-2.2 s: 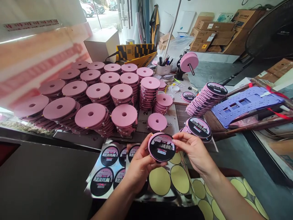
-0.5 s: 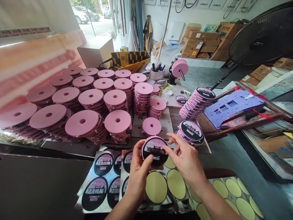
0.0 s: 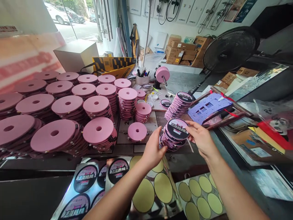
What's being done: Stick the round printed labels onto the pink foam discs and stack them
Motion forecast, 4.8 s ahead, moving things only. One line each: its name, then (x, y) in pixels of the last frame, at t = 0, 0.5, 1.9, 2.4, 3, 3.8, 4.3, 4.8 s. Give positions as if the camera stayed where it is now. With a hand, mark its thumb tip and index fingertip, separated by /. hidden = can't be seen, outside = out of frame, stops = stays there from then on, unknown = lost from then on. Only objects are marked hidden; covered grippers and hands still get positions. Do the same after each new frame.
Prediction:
pink foam disc: (177, 130) (177, 129) (181, 131) (179, 131) (179, 136) stops
round black and pink label: (178, 128) (177, 128) (182, 129) (180, 129) (179, 134) stops
round black and pink label: (119, 170) (119, 170) (119, 170) (119, 170) (119, 170) (123, 174) (123, 175) (116, 211)
label backing sheet with yellow circles: (143, 186) (143, 186) (143, 186) (143, 186) (142, 189) (142, 189) (141, 191) (137, 193)
left hand: (166, 147)/(163, 127) (178, 144)/(169, 123) (179, 148)/(167, 125) (177, 148)/(168, 127) (119, 176)/(118, 163) (125, 174)/(121, 169) (124, 171)/(122, 170) (110, 171)/(111, 167)
right hand: (185, 125)/(185, 122) (181, 139)/(185, 126) (181, 145)/(182, 130) (183, 143)/(182, 131) (132, 181)/(131, 168) (128, 164)/(128, 164) (128, 167)/(126, 165) (129, 207)/(120, 216)

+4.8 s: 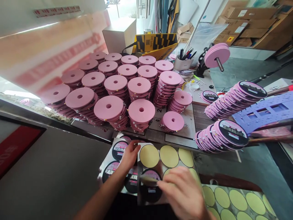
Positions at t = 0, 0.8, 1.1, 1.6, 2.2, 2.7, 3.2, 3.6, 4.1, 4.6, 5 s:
pink foam disc: (174, 120) (169, 133) (173, 144) (174, 145) (173, 144) (174, 144) (247, 126) (239, 127) (240, 130) stops
round black and pink label: (150, 180) (177, 134) (177, 144) (176, 145) (174, 145) (175, 144) (251, 125) (242, 126) (241, 129) stops
round black and pink label: (151, 188) (151, 188) (151, 188) (151, 188) (151, 188) (151, 188) (151, 188) (151, 188) (153, 187) (158, 183) (158, 181)
label backing sheet with yellow circles: (169, 173) (179, 173) (179, 173) (179, 173) (179, 173) (179, 173) (179, 173) (172, 172) (171, 175) (173, 173) (173, 173)
left hand: (142, 146)/(142, 143) (171, 138)/(161, 122) (167, 159)/(164, 130) (172, 157)/(165, 131) (171, 155)/(163, 130) (172, 154)/(166, 132) (178, 147)/(170, 130) (141, 159)/(137, 151) (155, 185)/(155, 172) (158, 171)/(155, 168) (154, 165)/(153, 166)
right hand: (167, 182)/(159, 186) (189, 131)/(189, 129) (189, 140)/(188, 137) (187, 142)/(188, 138) (186, 141)/(187, 138) (186, 139)/(184, 137) (259, 122)/(261, 118) (247, 118)/(243, 118) (168, 178)/(165, 171) (164, 172)/(161, 171) (163, 170)/(161, 171)

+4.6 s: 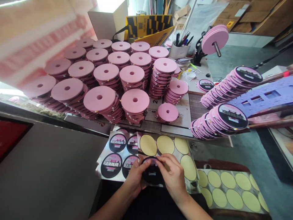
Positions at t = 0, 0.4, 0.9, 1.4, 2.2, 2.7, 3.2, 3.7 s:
pink foam disc: (168, 112) (168, 112) (168, 112) (165, 111) (165, 138) stops
round black and pink label: (152, 170) (153, 169) (154, 194) (169, 104) (166, 138) stops
left hand: (152, 160)/(150, 158) (149, 155)/(148, 156) (135, 152)/(131, 144) (164, 119)/(158, 108) (160, 154)/(158, 125) (164, 149)/(159, 125) stops
right hand: (159, 160)/(156, 160) (158, 159)/(156, 159) (168, 193)/(160, 208) (175, 105)/(178, 104) (178, 132)/(178, 129) stops

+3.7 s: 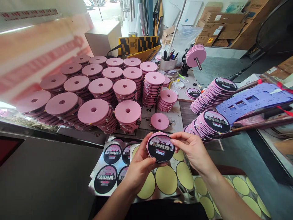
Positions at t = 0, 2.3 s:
pink foam disc: (160, 147) (220, 119)
round black and pink label: (161, 148) (221, 118)
left hand: (158, 159)/(153, 134) (155, 171)/(147, 157)
right hand: (169, 140)/(170, 139) (202, 166)/(200, 167)

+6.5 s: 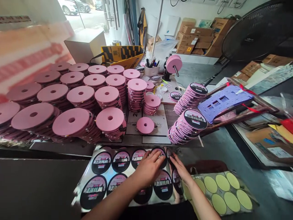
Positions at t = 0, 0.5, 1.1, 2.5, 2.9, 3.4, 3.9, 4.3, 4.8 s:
round black and pink label: (159, 156) (159, 156) (159, 156) (159, 156) (159, 156) (169, 157) (170, 159) (169, 163) (153, 134)
silver sheet of printed labels: (130, 176) (127, 177) (128, 177) (126, 176) (127, 176) (127, 176) (127, 176) (127, 176) (125, 179)
left hand: (160, 169)/(165, 157) (154, 170)/(159, 157) (169, 163)/(171, 151) (168, 163)/(170, 151) unknown
right hand: (171, 156)/(168, 152) (170, 155)/(167, 152) (173, 152)/(171, 151) (169, 154)/(168, 154) (167, 153)/(165, 153) (171, 153)/(169, 151) (172, 155)/(170, 153) (173, 165)/(171, 166) (165, 133)/(166, 133)

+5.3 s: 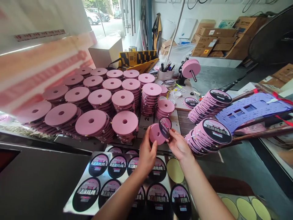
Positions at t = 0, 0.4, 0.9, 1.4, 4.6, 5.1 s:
pink foam disc: (157, 134) (159, 156) (160, 158) (160, 158) hidden hidden
round black and pink label: (165, 128) (161, 154) (161, 159) (160, 160) hidden hidden
left hand: (155, 141)/(150, 127) (153, 165)/(151, 146) (155, 173)/(149, 148) (157, 169)/(150, 148) unknown
right hand: (169, 131)/(169, 131) (170, 152)/(172, 150) (170, 157)/(173, 155) (171, 158)/(173, 156) (206, 121)/(204, 113) (212, 115)/(210, 108)

